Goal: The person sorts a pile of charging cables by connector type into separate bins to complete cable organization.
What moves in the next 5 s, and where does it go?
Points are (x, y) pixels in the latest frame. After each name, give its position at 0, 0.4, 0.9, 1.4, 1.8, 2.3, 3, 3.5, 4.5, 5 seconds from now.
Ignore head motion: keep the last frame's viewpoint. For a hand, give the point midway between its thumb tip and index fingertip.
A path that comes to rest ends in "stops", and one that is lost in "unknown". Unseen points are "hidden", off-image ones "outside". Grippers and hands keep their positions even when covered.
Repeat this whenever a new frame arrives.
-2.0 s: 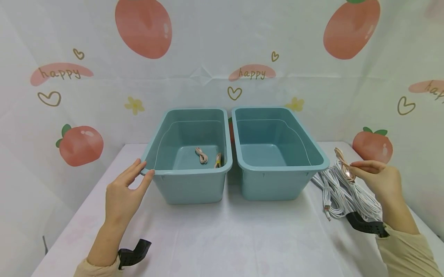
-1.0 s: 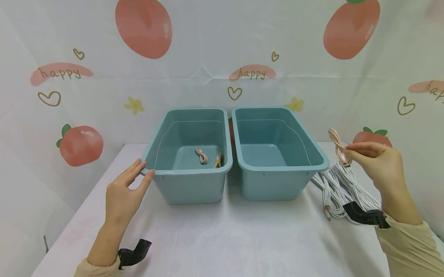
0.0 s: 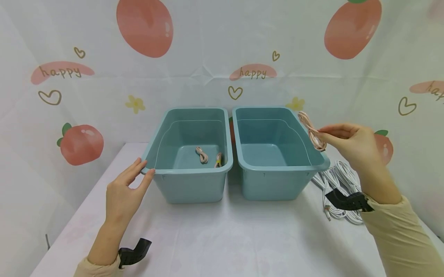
small coiled pink cable: (313, 132) (296, 127) (273, 122) (255, 117) (242, 117) (230, 114) (219, 108) (211, 106) (201, 115) (206, 116)
right hand: (317, 133) (300, 127) (276, 121) (259, 116) (247, 116) (233, 112) (220, 106) (212, 104) (201, 114) (206, 114)

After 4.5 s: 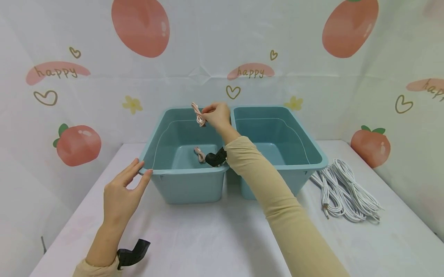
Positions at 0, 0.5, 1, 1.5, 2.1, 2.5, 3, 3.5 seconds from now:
small coiled pink cable: (198, 115) (204, 116) (207, 154) stops
right hand: (199, 113) (204, 114) (203, 115) (202, 114) (217, 119) (235, 128) (267, 135) (305, 142)

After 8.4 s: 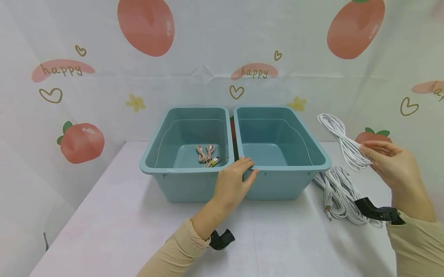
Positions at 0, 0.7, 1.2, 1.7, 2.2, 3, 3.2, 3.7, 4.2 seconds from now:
coiled white cable: (344, 141) (325, 126) (305, 121) (286, 117) (272, 116) (260, 120) (259, 122) (256, 124) (253, 153)
right hand: (361, 145) (340, 131) (321, 122) (299, 116) (284, 114) (269, 116) (268, 117) (265, 118) (258, 126)

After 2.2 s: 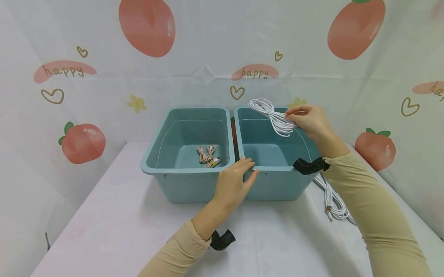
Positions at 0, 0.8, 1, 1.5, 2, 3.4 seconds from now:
coiled white cable: (273, 116) (261, 121) (259, 122) (257, 124) (253, 153) (253, 153)
right hand: (284, 114) (270, 116) (269, 117) (266, 119) (259, 127) (293, 128)

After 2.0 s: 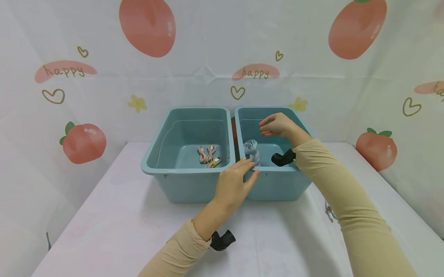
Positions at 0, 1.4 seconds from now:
right hand: (260, 127) (294, 129)

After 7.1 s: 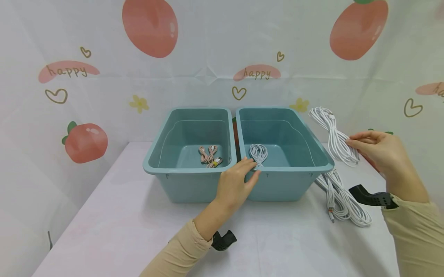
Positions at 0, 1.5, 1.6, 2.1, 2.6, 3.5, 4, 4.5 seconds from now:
coiled white cable: (334, 135) (299, 122) (297, 122) (291, 122) (289, 124) (288, 130) (279, 156) (279, 156)
right hand: (346, 141) (309, 122) (306, 122) (299, 121) (294, 123) (294, 129) (294, 126) (303, 122)

